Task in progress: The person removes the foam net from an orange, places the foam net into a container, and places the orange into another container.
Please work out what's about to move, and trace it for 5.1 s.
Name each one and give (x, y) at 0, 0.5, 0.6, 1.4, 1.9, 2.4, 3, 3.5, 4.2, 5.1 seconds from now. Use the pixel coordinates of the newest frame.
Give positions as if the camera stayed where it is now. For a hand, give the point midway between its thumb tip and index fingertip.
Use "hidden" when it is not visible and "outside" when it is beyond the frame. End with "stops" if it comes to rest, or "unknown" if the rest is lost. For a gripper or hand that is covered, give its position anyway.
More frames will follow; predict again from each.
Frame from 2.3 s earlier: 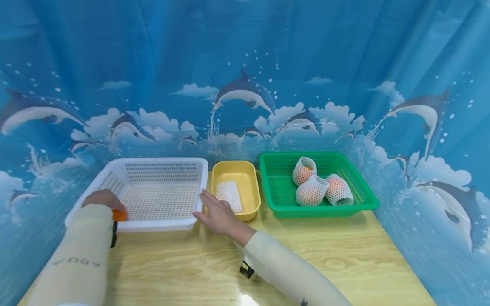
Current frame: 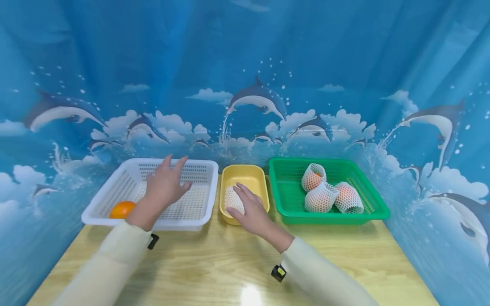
orange: (319, 200) (319, 200) (319, 200) (319, 200) (319, 200) (315, 202) (315, 202) (314, 202) (311, 202) (306, 198)
white foam net: (321, 198) (321, 198) (321, 198) (321, 198) (321, 198) (314, 202) (314, 202) (311, 202) (309, 202) (304, 198)
left hand: (186, 170) (225, 176) (232, 178) (260, 196) (281, 202) (290, 207) (289, 208) stops
right hand: (229, 197) (254, 199) (257, 199) (283, 193) (293, 191) (305, 187) (314, 184) (312, 195) (309, 199) (305, 194)

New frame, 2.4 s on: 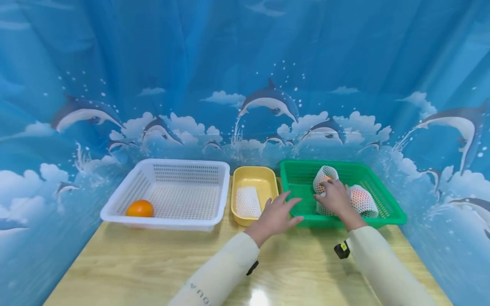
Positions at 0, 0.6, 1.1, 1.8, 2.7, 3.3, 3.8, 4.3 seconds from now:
orange: (328, 205) (328, 204) (326, 205) (323, 205) (318, 201) (314, 194) (308, 194) (296, 197)
white foam net: (327, 205) (326, 204) (323, 205) (321, 205) (316, 201) (312, 196) (306, 194) (295, 197)
left hand: (301, 209) (300, 210) (299, 212) (298, 212) (298, 212) (298, 208) (293, 194) (288, 189)
right hand: (317, 189) (326, 186) (324, 198) (321, 202) (317, 196) (313, 192) (308, 191) (294, 197)

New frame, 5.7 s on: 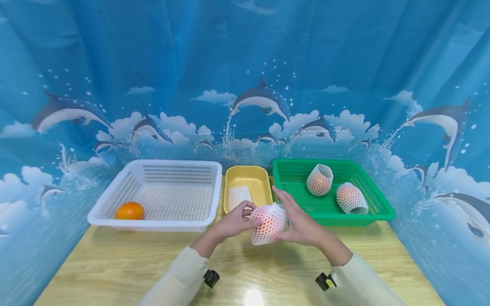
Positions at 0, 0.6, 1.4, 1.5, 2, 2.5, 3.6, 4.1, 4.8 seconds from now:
orange: (266, 223) (256, 222) (251, 245) (251, 247) (252, 256) (252, 257) (251, 258) stops
white foam net: (267, 224) (256, 221) (251, 244) (251, 246) (252, 255) stops
left hand: (260, 215) (251, 218) (249, 240) (249, 242) (246, 250) (248, 247) (251, 254) stops
right hand: (271, 213) (263, 222) (250, 244) (250, 246) (251, 255) (252, 256) (251, 254) (246, 262) (251, 262)

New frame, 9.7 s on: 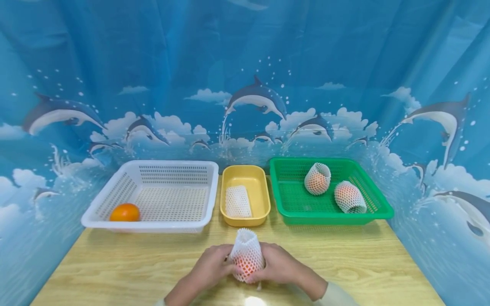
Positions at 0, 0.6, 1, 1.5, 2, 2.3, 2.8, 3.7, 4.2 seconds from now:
white foam net: (247, 255) (249, 252) (247, 251) (244, 251) (246, 249) (246, 248) (244, 248) (245, 244) (242, 241)
right hand: (244, 268) (250, 266) (245, 261) (241, 266) (245, 268) (248, 266) (243, 265) (246, 261) (248, 254)

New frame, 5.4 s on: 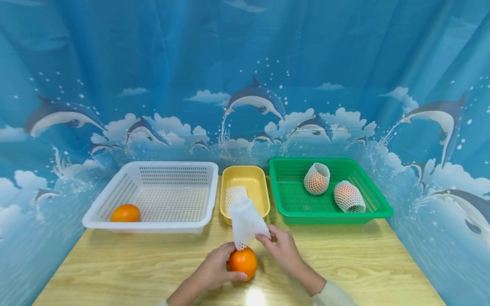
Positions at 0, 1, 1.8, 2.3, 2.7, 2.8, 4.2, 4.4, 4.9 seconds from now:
white foam net: (247, 223) (246, 200) (241, 194) (242, 189) (237, 196) (242, 192) (246, 191) (250, 192) (251, 194)
right hand: (256, 234) (253, 214) (252, 202) (252, 199) (252, 203) (252, 204) (241, 203) (242, 205) (245, 211)

